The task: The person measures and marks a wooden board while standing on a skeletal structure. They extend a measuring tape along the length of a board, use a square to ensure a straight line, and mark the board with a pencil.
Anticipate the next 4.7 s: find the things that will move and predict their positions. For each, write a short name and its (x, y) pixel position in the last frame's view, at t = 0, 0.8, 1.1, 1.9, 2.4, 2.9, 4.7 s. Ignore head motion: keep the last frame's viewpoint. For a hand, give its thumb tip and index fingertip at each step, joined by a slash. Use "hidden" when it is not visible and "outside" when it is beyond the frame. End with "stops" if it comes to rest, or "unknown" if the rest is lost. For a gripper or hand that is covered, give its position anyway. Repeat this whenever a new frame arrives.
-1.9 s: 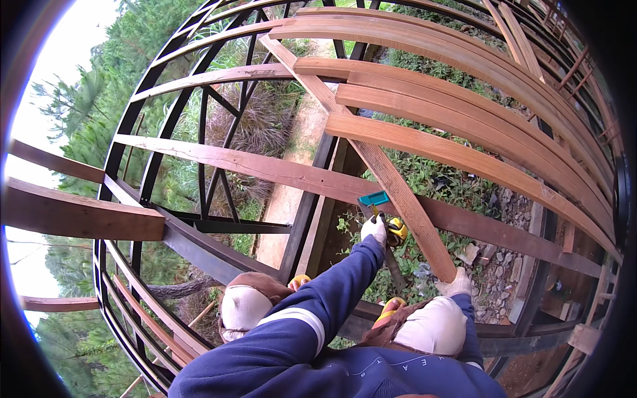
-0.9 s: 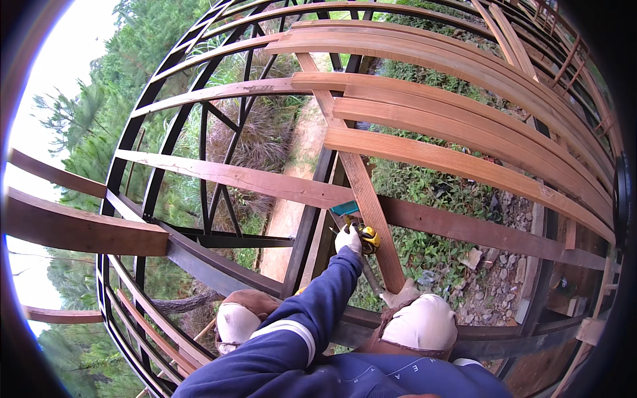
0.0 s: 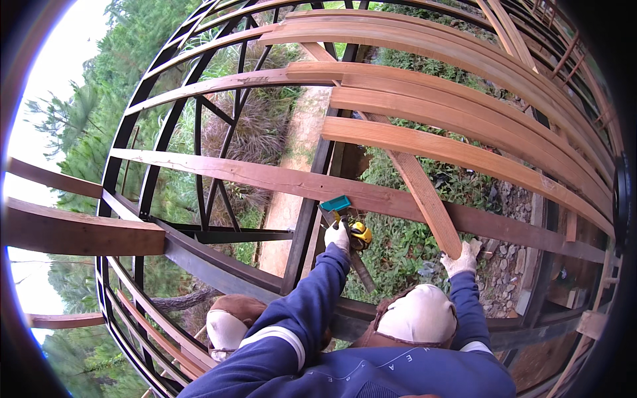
yellow tape measure and teal-handled square bunch: (351, 232) (108, 292) outside (116, 281) (117, 227) (102, 187) outside
short wooden plank: (396, 154) (367, 125) stops
left hand: (343, 217)/(346, 222) (97, 286)/(103, 277) (150, 392)/(158, 393) (108, 272)/(117, 275) (113, 224)/(121, 235) (97, 184)/(103, 195) outside
right hand: (445, 257)/(463, 243) outside/(483, 393) (513, 346)/(518, 332) (346, 42)/(362, 50) outside/(303, 2) (216, 25)/(236, 35) (200, 26)/(199, 34)

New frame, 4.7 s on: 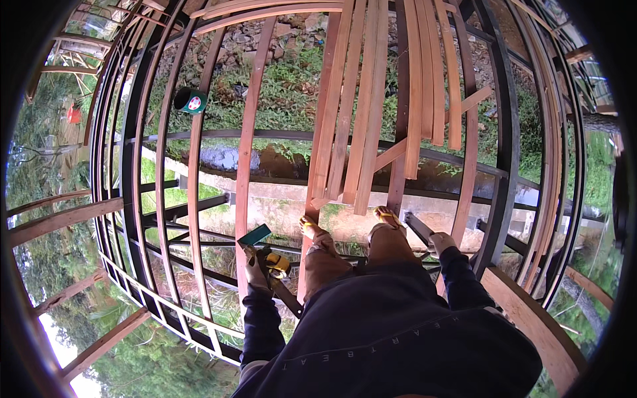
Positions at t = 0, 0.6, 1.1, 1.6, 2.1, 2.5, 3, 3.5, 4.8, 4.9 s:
yellow tape measure and teal-handled square bunch: (271, 260) (297, 225) (297, 230) (295, 224) (295, 222) (292, 221) (292, 220) (289, 220) (281, 221) (270, 227)
short wooden plank: (400, 149) (400, 149) (400, 149) (392, 152) (406, 150) (405, 149) (404, 144) (370, 124) (390, 102) (390, 102)
left hand: (258, 252)/(265, 252) (297, 223)/(292, 219) (287, 226)/(292, 223) (289, 222)/(291, 219) (288, 221)/(290, 218) (293, 219)/(289, 215) (294, 218)/(289, 213) (284, 216)/(287, 215) (279, 219)/(281, 216) (263, 223)/(268, 221)
right hand: (431, 234)/(430, 237) (328, 231)/(330, 235) (318, 218)/(319, 218) (308, 210)/(309, 207) (321, 208)/(323, 205) (321, 208)/(323, 206) (315, 201)/(316, 195) (288, 145)/(287, 139) (419, 251)/(420, 251) (437, 282)/(439, 283)

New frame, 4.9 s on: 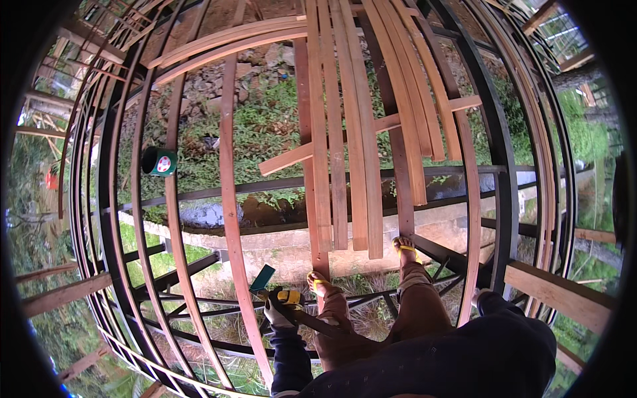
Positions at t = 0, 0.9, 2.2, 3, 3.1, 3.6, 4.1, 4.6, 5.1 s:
yellow tape measure and teal-handled square bunch: (284, 297) (261, 329) (283, 324) (326, 313) (324, 317) (321, 324) (322, 318) (321, 314) (308, 258)
long reddish wooden plank: (343, 80) (343, 80) (343, 80) (343, 80) (343, 80) (357, 166) (353, 167) (359, 142) (337, 96)
left hand: (274, 294)/(280, 290) (253, 329)/(255, 333) (264, 313)/(268, 315) (320, 309)/(327, 306) (317, 312)/(324, 310) (311, 318)/(318, 317) (314, 313)/(322, 312) (311, 309)/(320, 308) (298, 259)/(303, 256)
right hand: (470, 299)/(471, 298) (444, 279)/(441, 278) (465, 234)/(463, 233) (358, 254)/(357, 258) (359, 253)/(357, 256) (359, 252)/(360, 252) (352, 255)/(353, 255) (353, 255)/(356, 254) (341, 230)/(348, 230)

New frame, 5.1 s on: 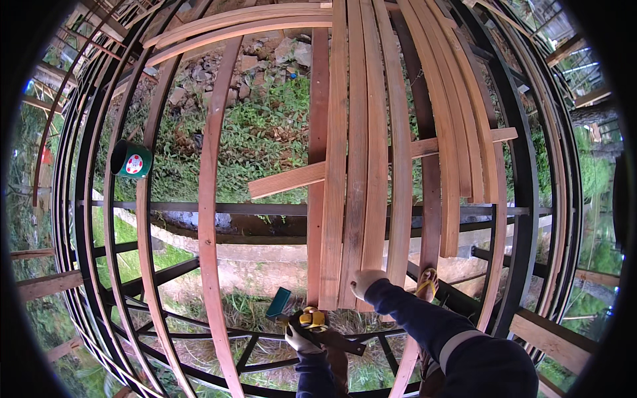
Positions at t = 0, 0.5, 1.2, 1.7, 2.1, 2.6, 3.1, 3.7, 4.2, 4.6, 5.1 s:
yellow tape measure and teal-handled square bunch: (307, 317) (286, 321) (293, 316) (310, 313) (341, 325) (335, 311) (351, 294) (349, 334) (273, 364) (208, 368) (219, 350)
long reddish wooden plank: (375, 99) (378, 133) stops
long pale wooden plank: (398, 99) (398, 99) (398, 99) (398, 99) (398, 99) (408, 111) (416, 129) (455, 73) stops
long grooved wooden plank: (338, 99) (343, 126) (367, 25) stops
left hand: (294, 318)/(300, 314) (279, 323)/(282, 319) (285, 316)/(286, 310) (303, 312)/(302, 306) (332, 320)/(337, 315) (328, 303)/(335, 302) (342, 286)/(349, 285) (337, 323)/(344, 321) (249, 353)/(251, 341) (211, 360)/(205, 359) (209, 338)/(211, 338)
right hand: (354, 283)/(362, 282) (319, 270)/(328, 258) (361, 295)/(364, 287) (398, 300)/(401, 300) (396, 297)/(397, 298) (383, 308)/(378, 309) (396, 305)/(391, 305) (447, 311)/(450, 306) (459, 336)/(453, 338) (480, 356)/(478, 354) (474, 363)/(466, 362)

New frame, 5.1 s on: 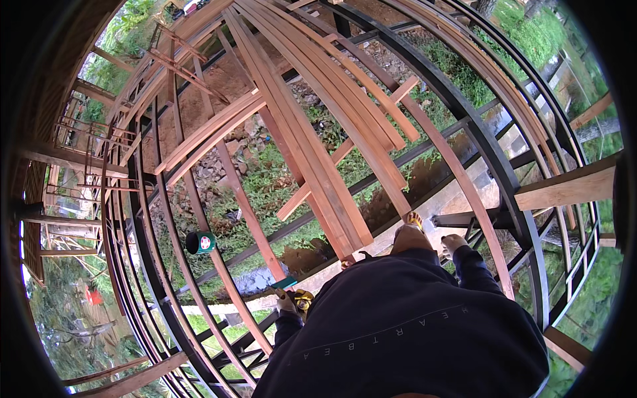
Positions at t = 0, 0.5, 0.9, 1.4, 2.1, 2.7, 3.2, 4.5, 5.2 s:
yellow tape measure and teal-handled square bunch: (297, 296) (325, 287) (336, 294) (357, 308) (321, 256) (296, 230) (263, 215) (221, 126) (211, 67)
left hand: (289, 288)/(291, 293) (313, 278)/(312, 288) (320, 285)/(325, 295) (345, 306)/(351, 316) (303, 254)/(308, 263) (282, 225)/(289, 233) (249, 210)/(256, 219) (214, 124)/(217, 133) (205, 65)/(206, 71)
right hand: (442, 238)/(440, 241) (470, 237)/(470, 232) (469, 182)/(469, 184) (468, 166)/(469, 170) (443, 164)/(445, 166) (374, 81)/(374, 83) (326, 75)/(331, 76) (307, 44)/(307, 45) (283, 28)/(285, 30)

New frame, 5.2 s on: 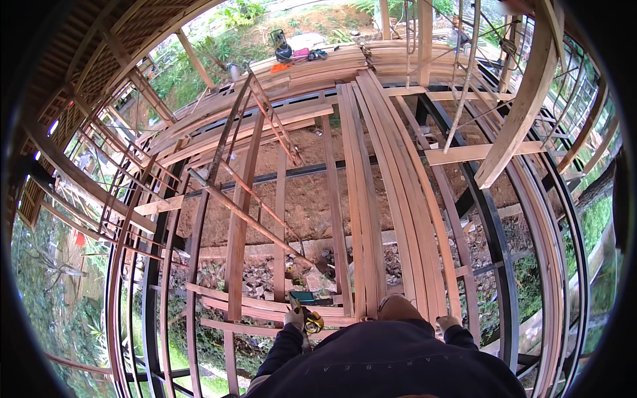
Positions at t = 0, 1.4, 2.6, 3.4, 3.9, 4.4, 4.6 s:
yellow tape measure and teal-handled square bunch: (310, 315) (305, 205) (315, 128) (322, 104) (317, 104) (372, 83) (382, 90)
left hand: (301, 307)/(299, 311) (293, 197)/(294, 206) (312, 123)/(309, 128) (320, 99)/(318, 104) (325, 103)/(321, 106) (377, 83)/(374, 87) (387, 87)/(385, 89)
right hand: (434, 325)/(434, 328) (411, 177)/(411, 178) (395, 127)/(395, 129) (380, 123)/(381, 126) (380, 107)/(379, 110) (346, 139)/(341, 146) (339, 136)/(333, 142)

